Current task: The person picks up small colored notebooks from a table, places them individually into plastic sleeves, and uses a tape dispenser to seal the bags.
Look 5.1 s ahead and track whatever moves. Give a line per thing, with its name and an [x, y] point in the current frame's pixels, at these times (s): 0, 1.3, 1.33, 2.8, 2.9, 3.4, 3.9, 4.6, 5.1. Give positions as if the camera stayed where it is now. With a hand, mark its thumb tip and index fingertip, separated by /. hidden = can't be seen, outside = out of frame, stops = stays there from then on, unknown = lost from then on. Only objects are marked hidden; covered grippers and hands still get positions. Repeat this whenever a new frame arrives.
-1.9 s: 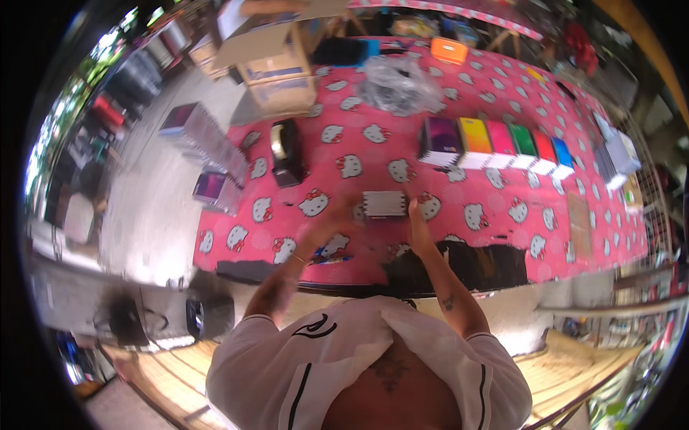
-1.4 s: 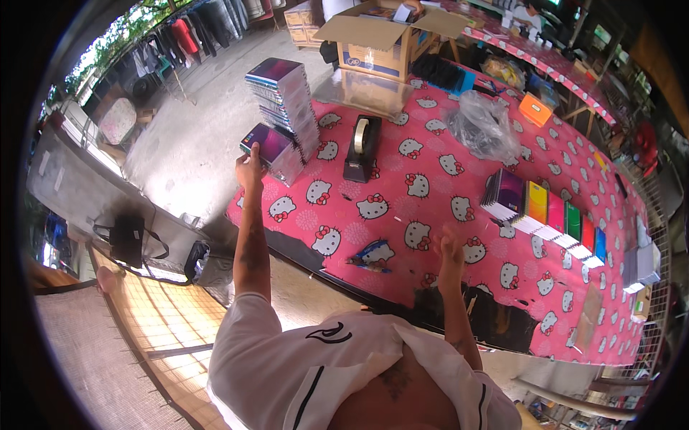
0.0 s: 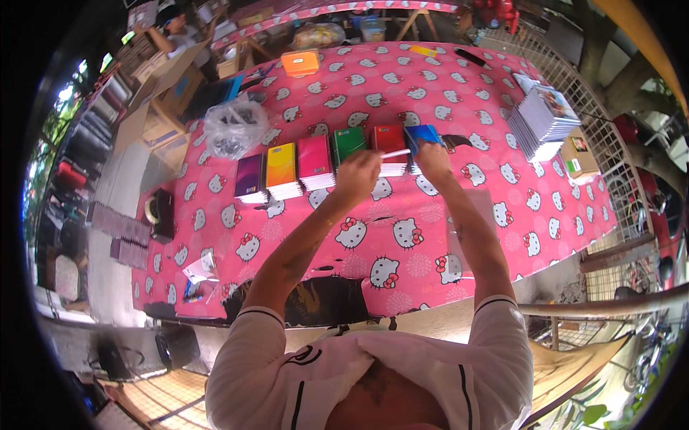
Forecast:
bundle of small colored spiral notebooks: [422, 140] [360, 259] [360, 258] [360, 258] [360, 258] [358, 256] [361, 258] [366, 252] [357, 253]
left hand: [377, 163]/[380, 156] [363, 225]/[358, 221] [366, 214]/[361, 208] [285, 182]/[282, 166] [278, 186]/[278, 174] [352, 284]/[358, 267] [311, 184]/[311, 163] [269, 214]/[270, 200] [346, 259]/[345, 247]
right hand: [421, 154]/[422, 144] [387, 224]/[375, 216] [394, 212]/[384, 201] [359, 167]/[355, 152] [358, 167]/[350, 152] [386, 258]/[384, 249] [334, 207]/[332, 193] [382, 235]/[403, 222] [355, 243]/[363, 240]

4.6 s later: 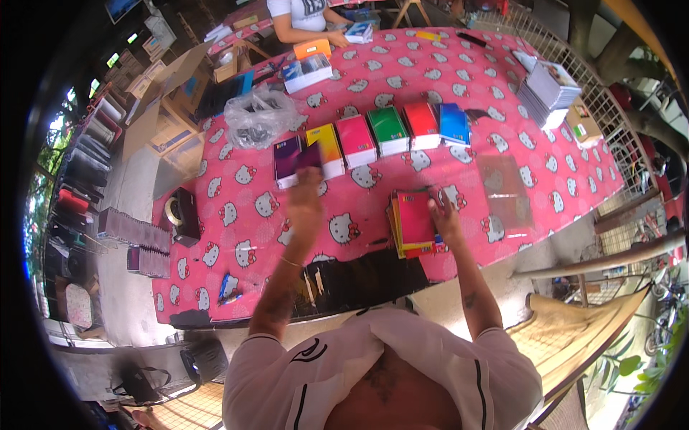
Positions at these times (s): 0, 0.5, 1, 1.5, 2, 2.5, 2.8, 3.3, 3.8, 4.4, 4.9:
bundle of small colored spiral notebooks: [415, 221] [409, 222] [399, 250] [397, 251] [399, 256] [382, 262] [259, 279] [261, 242] stops
small clear plastic wrapper: [241, 282] [241, 282] [241, 282] [241, 282] [241, 282] [241, 282] [241, 282] [241, 282] [232, 294] [244, 251] [261, 252]
left hand: [319, 190]/[319, 175] [396, 230]/[391, 220] [397, 269]/[386, 232] [404, 266]/[379, 233] [402, 269]/[373, 224] [388, 275]/[365, 251] [251, 278]/[247, 270] [256, 236]/[254, 240] [238, 303]/[226, 287] [228, 250]/[230, 249] [254, 200]/[256, 194]
right hand: [428, 203]/[443, 191] [406, 212]/[410, 211] [425, 256]/[417, 208] [391, 268]/[401, 223] [395, 271]/[400, 232] [389, 277]/[380, 238] [304, 260]/[297, 234] [298, 259]/[293, 231] [290, 292]/[291, 287] [262, 269]/[262, 255] [245, 275]/[244, 257]

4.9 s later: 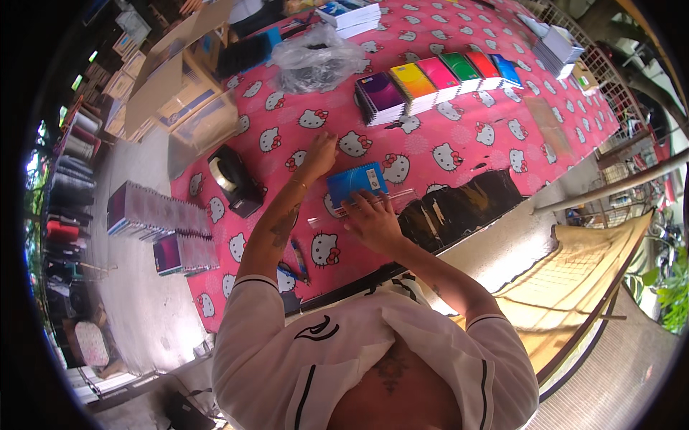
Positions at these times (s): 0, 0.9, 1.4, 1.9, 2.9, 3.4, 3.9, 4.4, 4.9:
small clear plastic wrapper: [358, 197] [364, 189] [365, 186] [356, 189] [361, 187] [363, 184] [361, 178] [356, 185] [355, 187]
left hand: [337, 142]/[339, 135] [352, 184]/[346, 180] [355, 182]/[351, 175] [292, 210]/[290, 204] [360, 179]/[350, 184] [382, 199]/[379, 185] [328, 163]/[320, 152] [232, 193]/[234, 193] [235, 212]/[233, 216]
right hand: [350, 225]/[347, 203] [354, 219]/[348, 202] [410, 153]/[411, 139] [374, 206]/[370, 187] [372, 207]/[369, 189] [357, 164]/[358, 160] [362, 147]/[363, 140] [355, 185]/[349, 177] [345, 196]/[337, 181]

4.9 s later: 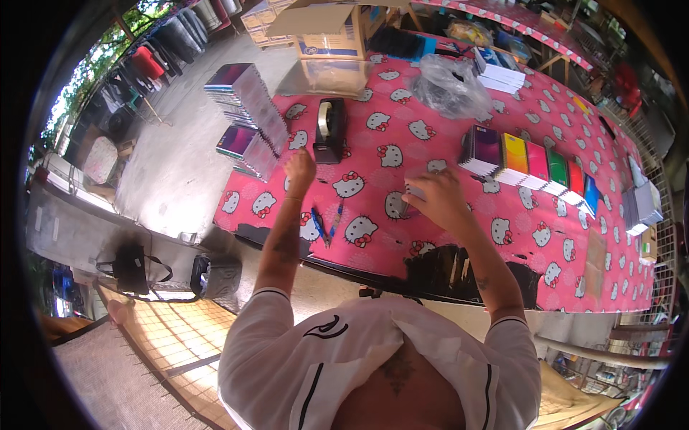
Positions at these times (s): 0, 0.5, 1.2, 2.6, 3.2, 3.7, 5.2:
left hand: [308, 154]/[304, 156] [404, 181]/[411, 174] [380, 154]/[387, 148] [410, 178]/[409, 167] [409, 186]/[407, 172] [355, 144]/[344, 134] [431, 206]/[432, 169]
right hand: [408, 199]/[409, 184] [412, 201]/[418, 179] [419, 213]/[420, 185] [418, 168]/[414, 149] [423, 191]/[423, 180] [427, 183]/[432, 172] [445, 204]/[441, 198]

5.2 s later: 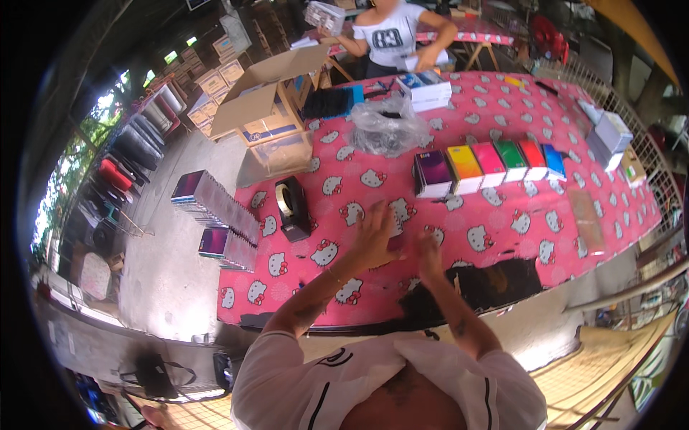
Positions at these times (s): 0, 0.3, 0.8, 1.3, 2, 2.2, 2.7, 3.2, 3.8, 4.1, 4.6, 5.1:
bundle of small colored spiral notebooks: [390, 234] [395, 238] [389, 249] [383, 248] [387, 252] [392, 252] [388, 256] [385, 259] [386, 258] [387, 256] [381, 254] [388, 252]
small clear plastic wrapper: [390, 234] [395, 238] [389, 249] [383, 248] [387, 252] [391, 250] [387, 252] [385, 259] [386, 258] [387, 256] [381, 254] [388, 252]
left hand: [401, 245]/[388, 213] [391, 252]/[371, 226] [321, 224]/[319, 216] [286, 234]/[290, 236] [362, 246]/[366, 241] [375, 241]/[381, 236] [380, 239]/[371, 214] [378, 259]/[382, 244] [371, 255]/[375, 245] [379, 247]/[374, 241] [281, 223]/[273, 222] [283, 236]/[280, 238]
right hand: [415, 238]/[411, 234] [405, 244]/[389, 240] [397, 237]/[394, 224] [376, 255]/[372, 234] [398, 257]/[397, 229] [406, 273]/[400, 247] [392, 248]/[390, 233] [392, 263]/[388, 247] [390, 253]/[387, 248] [389, 246]/[388, 230] [386, 242]/[385, 230] [392, 242]/[394, 230]

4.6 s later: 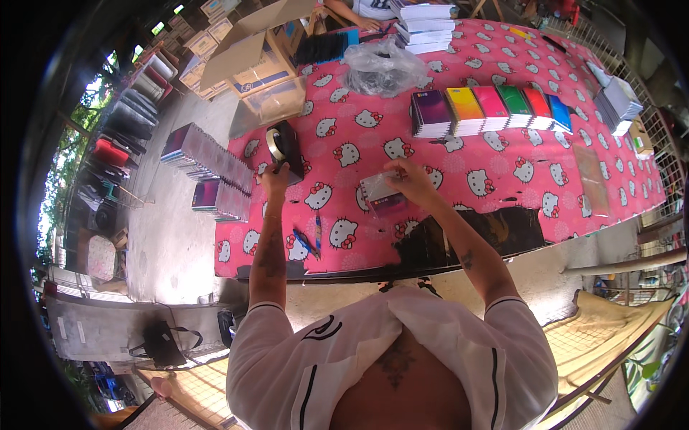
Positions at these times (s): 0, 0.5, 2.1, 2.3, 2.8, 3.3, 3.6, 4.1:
bundle of small colored spiral notebooks: [383, 192] [391, 191] [211, 181] [203, 179] stops
small clear plastic wrapper: [383, 192] [391, 191] [211, 181] [203, 179] stops
large clear plastic sleeve: [591, 181] [591, 181] [591, 181] [591, 181] [598, 188] [566, 168] [514, 170] [411, 210]
left hand: [282, 164]/[274, 163] [284, 176]/[281, 179] [212, 184]/[203, 189] [295, 150]/[288, 140] [474, 186]/[472, 177] [525, 175]/[519, 167] [484, 171]/[482, 177] [403, 194]/[400, 185]
right hand: [388, 180]/[388, 168] [395, 180]/[397, 168] [424, 201]/[428, 191] [518, 189]/[526, 184] [602, 194]/[609, 192] [565, 181]/[562, 170] [505, 179]/[508, 163] [418, 205]/[413, 193]

